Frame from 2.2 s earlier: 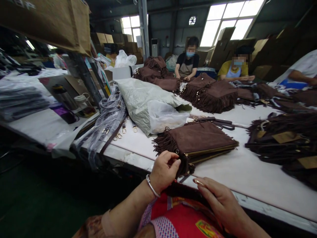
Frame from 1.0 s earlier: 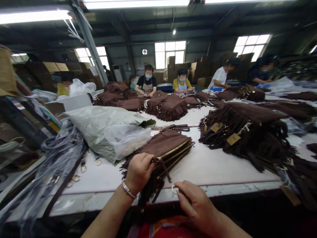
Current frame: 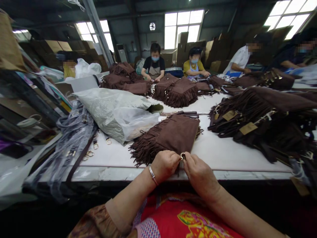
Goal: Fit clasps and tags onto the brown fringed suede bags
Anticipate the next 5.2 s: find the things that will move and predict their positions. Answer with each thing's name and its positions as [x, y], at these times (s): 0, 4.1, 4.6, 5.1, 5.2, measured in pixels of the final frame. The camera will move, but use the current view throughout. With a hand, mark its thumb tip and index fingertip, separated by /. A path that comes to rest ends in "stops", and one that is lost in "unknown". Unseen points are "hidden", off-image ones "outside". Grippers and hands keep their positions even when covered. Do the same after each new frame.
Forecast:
brown wrist strap with gold clasp: [184, 157] hidden hidden [191, 160] [194, 159]

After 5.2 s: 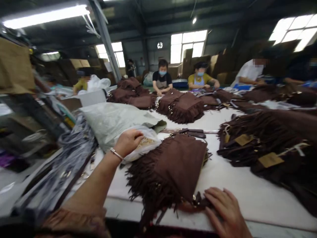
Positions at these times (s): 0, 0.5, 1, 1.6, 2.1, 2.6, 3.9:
brown wrist strap with gold clasp: [202, 201] [197, 221] [204, 218] [212, 215] [209, 215] [205, 212] [183, 210]
kraft paper tag with string: hidden [160, 156] [171, 195] [184, 211] hidden hidden hidden
small translucent plastic bag of tags: [141, 143] [135, 147] stops
left hand: [142, 138]/[142, 139] [163, 161]/[163, 162] [168, 187]/[167, 190] [184, 213]/[184, 201] [187, 211]/[188, 209] [190, 213]/[188, 213] [185, 209]/[184, 207]
right hand: [210, 212]/[204, 198] [190, 187]/[184, 172] [177, 198]/[170, 191] [204, 223]/[198, 218] [193, 216]/[191, 216] [189, 213]/[194, 222] [189, 213]/[190, 219]

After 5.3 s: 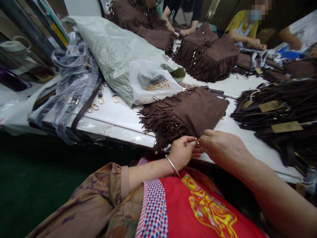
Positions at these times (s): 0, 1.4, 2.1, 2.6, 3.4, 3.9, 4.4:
brown fringed suede bag: [192, 113] [193, 112] [193, 112] [193, 112] [187, 114] stops
brown wrist strap with gold clasp: [199, 141] [203, 146] hidden hidden [220, 151] stops
kraft paper tag with string: hidden hidden hidden hidden [193, 155] [184, 161] [185, 148]
left hand: [198, 141]/[198, 140] [195, 143]/[198, 141] [194, 141]/[198, 141] [195, 140]/[197, 141] [189, 142]/[189, 142] [196, 160]/[193, 160] [201, 184]/[210, 166]
right hand: [206, 144]/[206, 149] [203, 142]/[202, 146] [208, 143]/[204, 147] [205, 143]/[202, 147] [199, 155]/[198, 160] [205, 165]/[201, 166] [207, 155]/[202, 166]

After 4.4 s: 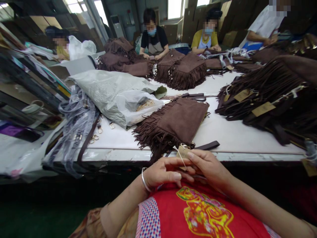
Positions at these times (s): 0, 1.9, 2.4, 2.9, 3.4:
brown fringed suede bag: [178, 122] [271, 79] stops
brown wrist strap with gold clasp: hidden hidden hidden [177, 91] [201, 95]
kraft paper tag with string: [184, 154] [256, 93] stops
left hand: [182, 180]/[193, 164] [183, 161]/[189, 154] [190, 112]/[190, 113] [173, 98]/[171, 97] [204, 96]/[200, 102]

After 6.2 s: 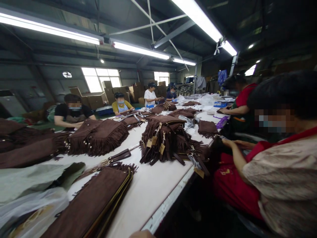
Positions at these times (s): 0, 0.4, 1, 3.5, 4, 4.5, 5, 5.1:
brown fringed suede bag: [92, 202] [74, 219] [80, 221] outside outside outside outside outside

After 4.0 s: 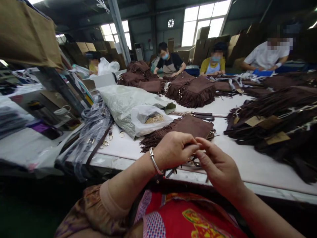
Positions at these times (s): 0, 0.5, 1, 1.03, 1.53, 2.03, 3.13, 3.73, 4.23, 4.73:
brown fringed suede bag: [188, 129] [181, 136] [179, 137] [179, 137] [179, 138] [181, 138] stops
brown wrist strap with gold clasp: [198, 163] [194, 159] [192, 161] [191, 161] [192, 162] hidden [193, 160] stops
kraft paper tag with string: [191, 153] [184, 164] [186, 164] [186, 164] [188, 163] [190, 168] [189, 175] [189, 173] [191, 173] [192, 172]
left hand: [198, 149]/[199, 153] [187, 159]/[187, 160] [192, 158]/[193, 163] [192, 159]/[193, 163] [189, 162]/[191, 165] [186, 163]/[186, 160] [190, 167]/[192, 175] [188, 167]/[190, 173] [189, 168]/[192, 175] [187, 171]/[188, 167]
right hand: [197, 152]/[195, 139] [198, 163]/[193, 162] [195, 158]/[190, 157] [195, 158]/[191, 158] [196, 162]/[194, 162] unknown

